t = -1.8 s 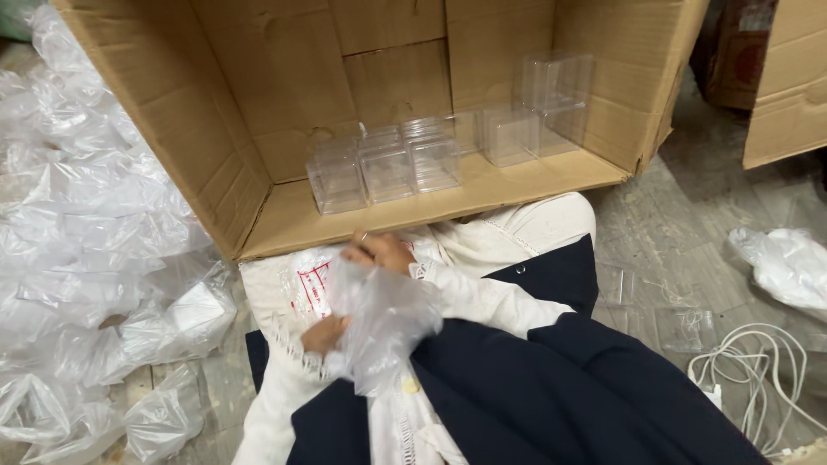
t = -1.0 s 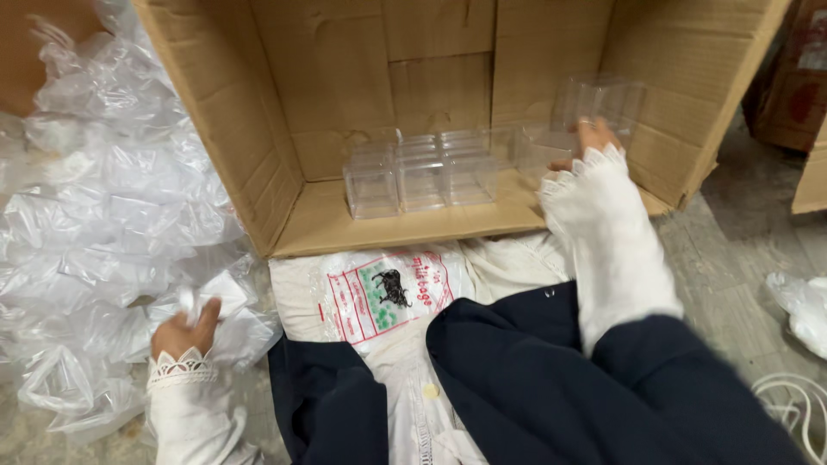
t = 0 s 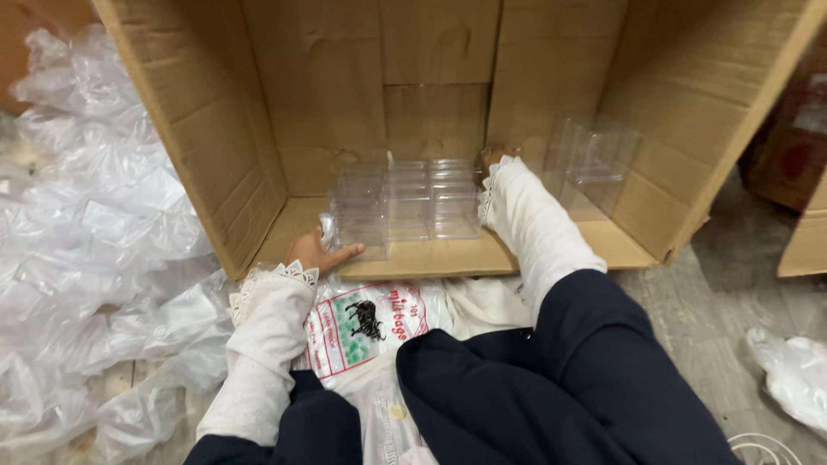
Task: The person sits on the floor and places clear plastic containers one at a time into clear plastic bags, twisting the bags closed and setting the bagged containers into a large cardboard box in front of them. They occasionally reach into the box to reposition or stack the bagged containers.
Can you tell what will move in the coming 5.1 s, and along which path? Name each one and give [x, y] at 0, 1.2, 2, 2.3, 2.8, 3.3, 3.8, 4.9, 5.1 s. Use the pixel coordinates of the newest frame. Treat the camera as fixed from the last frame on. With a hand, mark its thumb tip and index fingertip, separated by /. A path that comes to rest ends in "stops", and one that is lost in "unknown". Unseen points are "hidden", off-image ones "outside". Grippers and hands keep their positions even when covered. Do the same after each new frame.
clear plastic bag: [328, 230] [328, 229] [330, 218] [332, 215] [309, 211] [307, 226] [309, 228] [318, 241] [321, 235]
clear plastic container: [501, 171] [413, 229] [413, 229] [413, 229] hidden hidden hidden hidden hidden
clear plastic container: hidden [537, 174] [466, 227] [465, 223] [465, 223] [465, 223] [465, 223] [465, 223] hidden
clear plastic container: hidden hidden [498, 256] [483, 249] [355, 254] [353, 242] stops
clear plastic container: [600, 152] [600, 152] [600, 152] [600, 152] [600, 152] [594, 144] [462, 229] [411, 245] [411, 245]
clear plastic container: hidden hidden hidden hidden hidden hidden [591, 153] [566, 147] [477, 232]
left hand: [361, 250]/[325, 239] [361, 250]/[322, 237] [364, 240]/[326, 229] [366, 235]/[329, 225] [340, 218]/[326, 215] [338, 250]/[320, 237] [338, 252]/[320, 236] [349, 262]/[324, 252] [352, 257]/[324, 244]
right hand: [477, 190]/[487, 157] [520, 198]/[527, 176] [503, 238]/[508, 198] [490, 226]/[505, 206] [360, 230]/[382, 200] [567, 140]/[631, 108] [450, 230]/[497, 191] [528, 166]/[583, 124] [461, 237]/[511, 193]

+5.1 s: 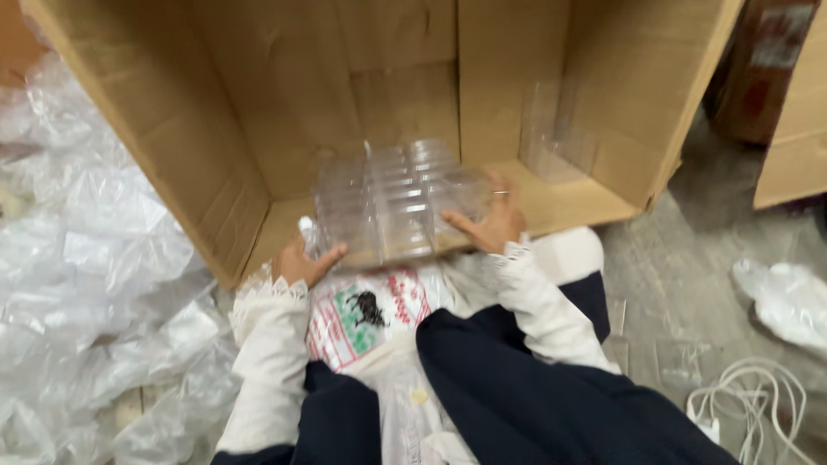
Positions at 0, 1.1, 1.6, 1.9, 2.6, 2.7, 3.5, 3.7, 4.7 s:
clear plastic bag: [309, 235] [323, 338] [332, 341] [351, 342] [317, 303] [296, 332] [48, 305] [16, 296] [9, 308]
left hand: [344, 252]/[314, 243] [322, 273]/[320, 263] [324, 267]/[325, 278] [325, 278]/[337, 294] [288, 258]/[291, 258] [288, 267]/[292, 265] [86, 294]/[80, 306] [59, 285]/[68, 302] [312, 262]/[314, 274]
right hand: [448, 215]/[490, 165] [355, 256]/[352, 251] [364, 254]/[364, 263] [373, 262]/[373, 275] [352, 229]/[357, 234] [336, 256]/[343, 263] [324, 303]/[329, 298] [330, 290]/[335, 286] [350, 261]/[350, 260]

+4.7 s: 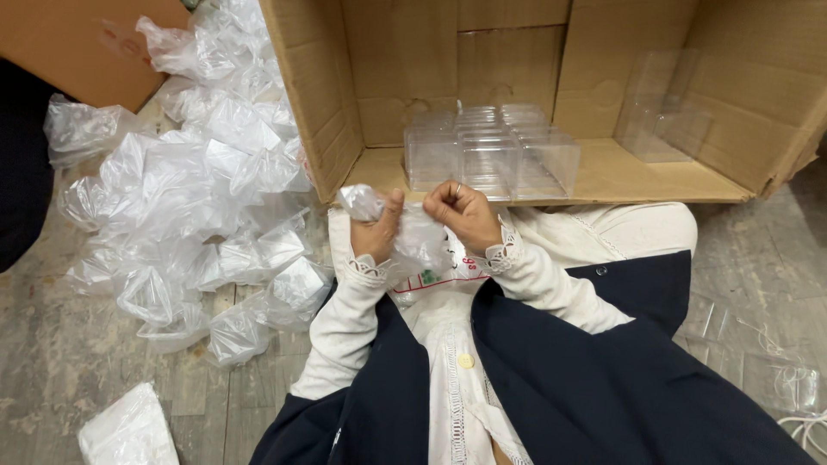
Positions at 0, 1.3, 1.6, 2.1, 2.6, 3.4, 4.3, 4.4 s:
clear plastic bag: [401, 232] [428, 235] [436, 243] [471, 211] [392, 248] [359, 263] [311, 246] [276, 247]
left hand: [400, 196]/[398, 209] [428, 204]/[425, 217] [433, 218]/[437, 226] [445, 161]/[447, 152] [407, 206]/[409, 205] [381, 260]/[381, 248] [343, 267]/[327, 245] [296, 244]/[279, 237]
right hand: [433, 203]/[433, 203] [457, 219]/[457, 204] [467, 204]/[466, 209] [517, 167]/[520, 150] [439, 211]/[441, 212] [401, 258]/[381, 223] [369, 234]/[375, 219] [382, 246]/[387, 227]

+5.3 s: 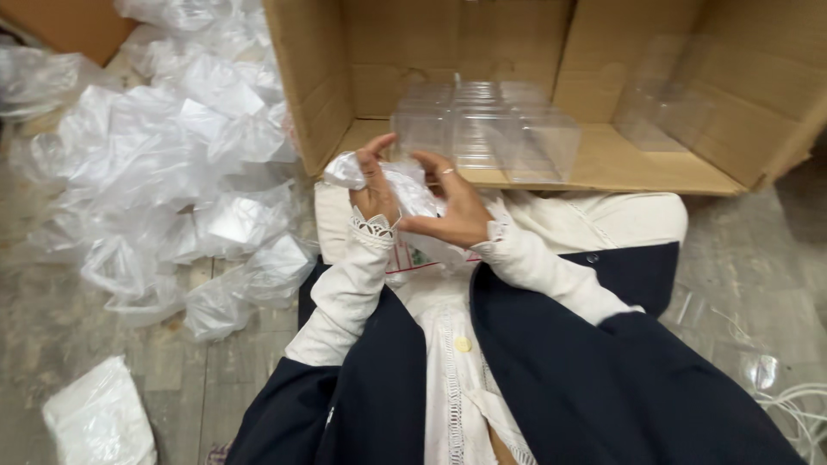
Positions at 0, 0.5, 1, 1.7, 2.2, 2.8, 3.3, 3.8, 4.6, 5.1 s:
clear plastic bag: [398, 191] [429, 220] [436, 224] [431, 232] [438, 233] [446, 227] [469, 222] [502, 202] [240, 232] [208, 237]
clear plastic container: [672, 62] [672, 62] [672, 62] [672, 62] [672, 62] [672, 62] [672, 62] [672, 62] [659, 68] [648, 77]
left hand: [360, 156]/[386, 142] [425, 178]/[420, 171] [438, 188]/[432, 175] [430, 185]/[428, 194] [440, 192]/[437, 200] [440, 192]/[449, 201] [437, 192]/[450, 193] [476, 155]/[479, 165] [236, 226]/[228, 225] [183, 237]/[170, 231]
right hand: [420, 213]/[423, 170] [452, 176]/[449, 172] [458, 181]/[453, 181] [448, 197]/[444, 202] [457, 191]/[454, 193] [480, 178]/[472, 188] [532, 202]/[533, 198] [550, 155]/[548, 173] [612, 75]/[648, 50] [611, 69]/[676, 28]

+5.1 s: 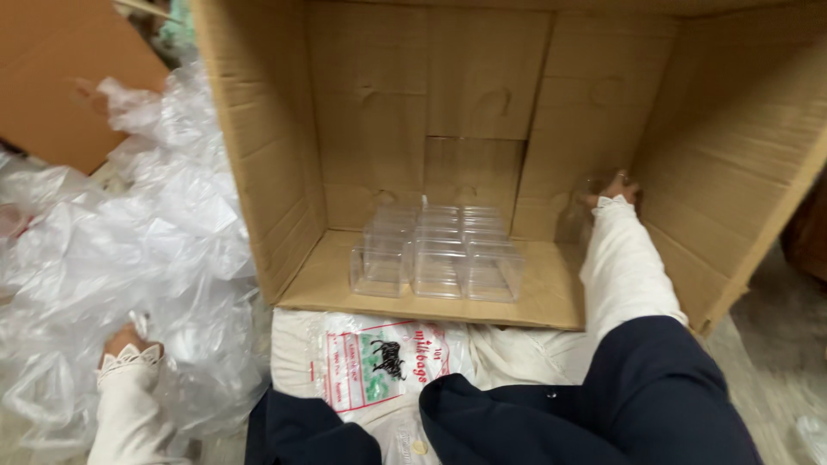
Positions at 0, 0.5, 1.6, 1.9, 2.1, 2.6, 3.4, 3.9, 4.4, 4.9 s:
clear plastic bag: hidden [249, 321] [355, 279] [352, 283] [349, 286] [353, 285] [357, 276] [301, 311] [352, 317] [361, 329]
clear plastic container: [601, 200] [413, 277] [390, 284] stops
clear plastic container: [620, 252] [620, 252] [461, 284] [448, 287] stops
clear plastic container: hidden [597, 243] [597, 243] [597, 243] [594, 233] [589, 232] [516, 285] [502, 289] [512, 285] [512, 285]
left hand: [133, 344]/[121, 337] [228, 293]/[234, 275] [384, 291]/[369, 272] [380, 293]/[367, 274] [378, 298]/[357, 271] [382, 297]/[360, 265] [387, 282]/[373, 264] [282, 263]/[299, 248] [287, 276]/[319, 254] [331, 295]/[344, 300]
right hand: [569, 187]/[622, 157] [387, 289]/[426, 243] [447, 295]/[491, 251] [561, 229]/[611, 204] [572, 237]/[617, 199] [576, 226]/[611, 207] [499, 260]/[535, 238] [454, 299]/[486, 255] [386, 349]/[392, 301] [393, 311]/[388, 290]

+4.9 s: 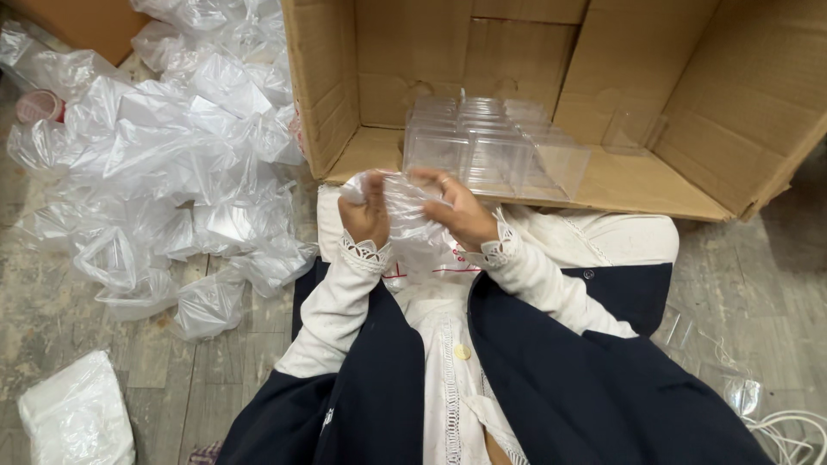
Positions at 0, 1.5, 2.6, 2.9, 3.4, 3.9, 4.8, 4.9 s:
clear plastic bag: [403, 213] [428, 245] [425, 202] [430, 197] [367, 260] [263, 179] [198, 131] [198, 131]
clear plastic bag: hidden hidden hidden hidden hidden hidden [350, 195] [378, 212]
left hand: [376, 176]/[385, 186] [419, 202]/[428, 207] [399, 144]/[403, 139] [390, 162]/[391, 162] [327, 229]/[349, 231] [243, 156]/[245, 177] [314, 160]/[337, 142] [326, 163]/[347, 144]
right hand: [435, 196]/[429, 177] [448, 193]/[440, 208] [465, 155]/[470, 140] [458, 151]/[460, 150] [385, 211]/[382, 211] [380, 248]/[379, 246] [381, 215]/[383, 194] [393, 214]/[392, 188]

